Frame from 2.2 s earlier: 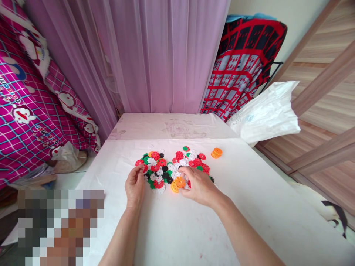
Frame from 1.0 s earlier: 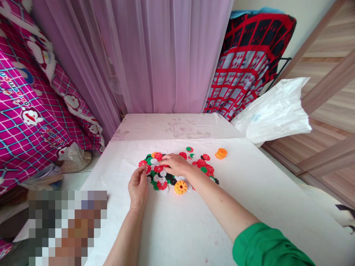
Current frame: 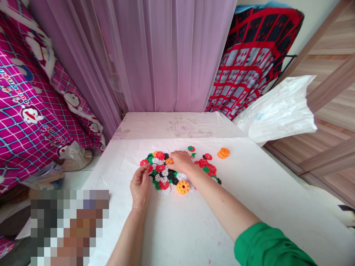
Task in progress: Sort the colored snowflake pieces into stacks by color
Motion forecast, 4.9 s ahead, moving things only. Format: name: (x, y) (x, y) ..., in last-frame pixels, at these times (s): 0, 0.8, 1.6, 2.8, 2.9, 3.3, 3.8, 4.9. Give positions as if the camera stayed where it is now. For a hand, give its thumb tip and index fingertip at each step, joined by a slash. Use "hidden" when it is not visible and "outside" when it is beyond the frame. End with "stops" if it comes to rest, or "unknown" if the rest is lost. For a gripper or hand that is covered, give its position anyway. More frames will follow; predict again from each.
orange snowflake piece: (170, 161) (183, 174) (183, 186) (184, 187) (184, 187) (184, 187) hidden hidden
orange snowflake piece: (156, 154) (156, 154) (156, 154) (158, 155) (158, 155) (172, 157) (185, 184) (183, 183)
left hand: (147, 170)/(147, 167) (147, 170)/(148, 167) (147, 170)/(148, 166) (145, 170)/(145, 166) (145, 170)/(145, 166) (146, 170)/(146, 166) (146, 170)/(147, 166) (169, 194)/(175, 184)
right hand: (168, 165)/(171, 160) (185, 179)/(179, 167) (188, 185)/(181, 173) (160, 158)/(157, 155) (159, 159)/(157, 155) (173, 163)/(168, 150) (189, 190)/(180, 173) (194, 191)/(191, 190)

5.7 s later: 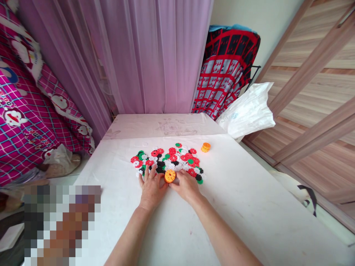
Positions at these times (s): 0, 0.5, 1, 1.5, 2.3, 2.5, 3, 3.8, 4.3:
stack of orange snowflake pieces: (170, 177) (170, 176) (170, 176) (171, 176) (193, 166) (201, 163) (215, 157) (214, 147) (214, 147)
left hand: (163, 183)/(164, 177) (162, 183)/(165, 178) (161, 182)/(164, 177) (152, 178)/(156, 173) (150, 177)/(154, 174) (150, 177)/(153, 174) stops
right hand: (171, 183)/(173, 176) (170, 182)/(173, 176) (169, 182)/(173, 176) (168, 182)/(174, 177) (191, 173)/(194, 170) (198, 169)/(202, 167) (212, 162)/(214, 160) (211, 152)/(213, 151) (214, 153)/(213, 149)

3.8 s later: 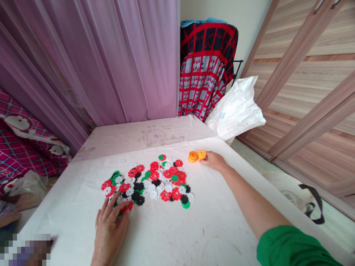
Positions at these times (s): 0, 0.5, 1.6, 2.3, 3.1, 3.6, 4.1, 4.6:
pile of mixed-color snowflake pieces: (149, 183) (149, 183) (149, 183) (149, 183) (149, 183) (149, 183) (147, 183) (141, 189)
left hand: (125, 209)/(128, 203) (126, 208)/(128, 202) (126, 209)/(130, 203) (127, 209)/(130, 203) (128, 208)/(131, 202) (127, 205)/(129, 197) (118, 189)/(110, 181) (137, 191)/(137, 177)
right hand: (200, 161)/(202, 159) (204, 162)/(203, 156) (200, 160)/(205, 160) (200, 159)/(205, 160) (201, 159)/(204, 157) (196, 175)/(197, 167) (172, 181)/(175, 169) (153, 183)/(148, 176)

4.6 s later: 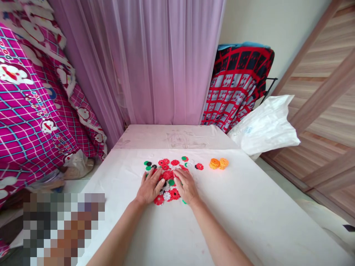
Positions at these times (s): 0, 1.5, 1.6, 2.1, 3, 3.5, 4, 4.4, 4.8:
red snowflake piece: hidden hidden hidden hidden (171, 191) (173, 183) (171, 197) (189, 187) (181, 189)
red snowflake piece: hidden hidden hidden hidden hidden (152, 200) (155, 189) stops
left hand: (163, 181)/(162, 169) (160, 171)/(161, 165) (161, 179)/(161, 169) (166, 196)/(167, 184) (158, 193)/(162, 184) (154, 199)/(149, 185) (145, 184)/(144, 178) (136, 183)/(138, 176) (139, 182)/(142, 176)
right hand: (178, 177)/(173, 170) (187, 165)/(183, 162) (191, 171)/(188, 166) (184, 174)/(180, 170) (183, 198)/(177, 193) (173, 185)/(175, 179) (170, 198)/(170, 190) (186, 189)/(188, 185) (179, 192)/(182, 187)

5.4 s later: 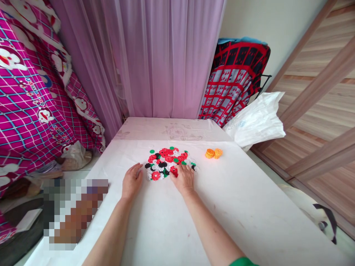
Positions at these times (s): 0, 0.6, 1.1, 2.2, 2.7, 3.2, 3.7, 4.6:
red snowflake piece: (174, 170) (179, 177) (179, 176) (179, 177) (179, 177) hidden hidden hidden
red snowflake piece: (156, 175) (156, 175) (156, 175) (156, 176) (186, 176) (179, 177) stops
right hand: (173, 172)/(175, 169) (180, 180)/(181, 171) (180, 180)/(180, 172) (155, 179)/(155, 174) (185, 179)/(187, 172) (180, 180)/(181, 174) (180, 179)/(181, 175) (180, 179)/(180, 179)

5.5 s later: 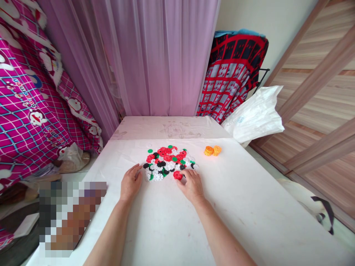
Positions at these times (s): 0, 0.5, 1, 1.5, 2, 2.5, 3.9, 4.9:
red snowflake piece: hidden (180, 158) (180, 158) (180, 157) (181, 156) (178, 174) stops
right hand: (179, 178)/(180, 176) (176, 177)/(173, 171) (179, 172)/(177, 168) (179, 160)/(177, 154) (179, 159)/(178, 151) (179, 178)/(178, 166) (183, 162)/(180, 161) (184, 163)/(184, 157)

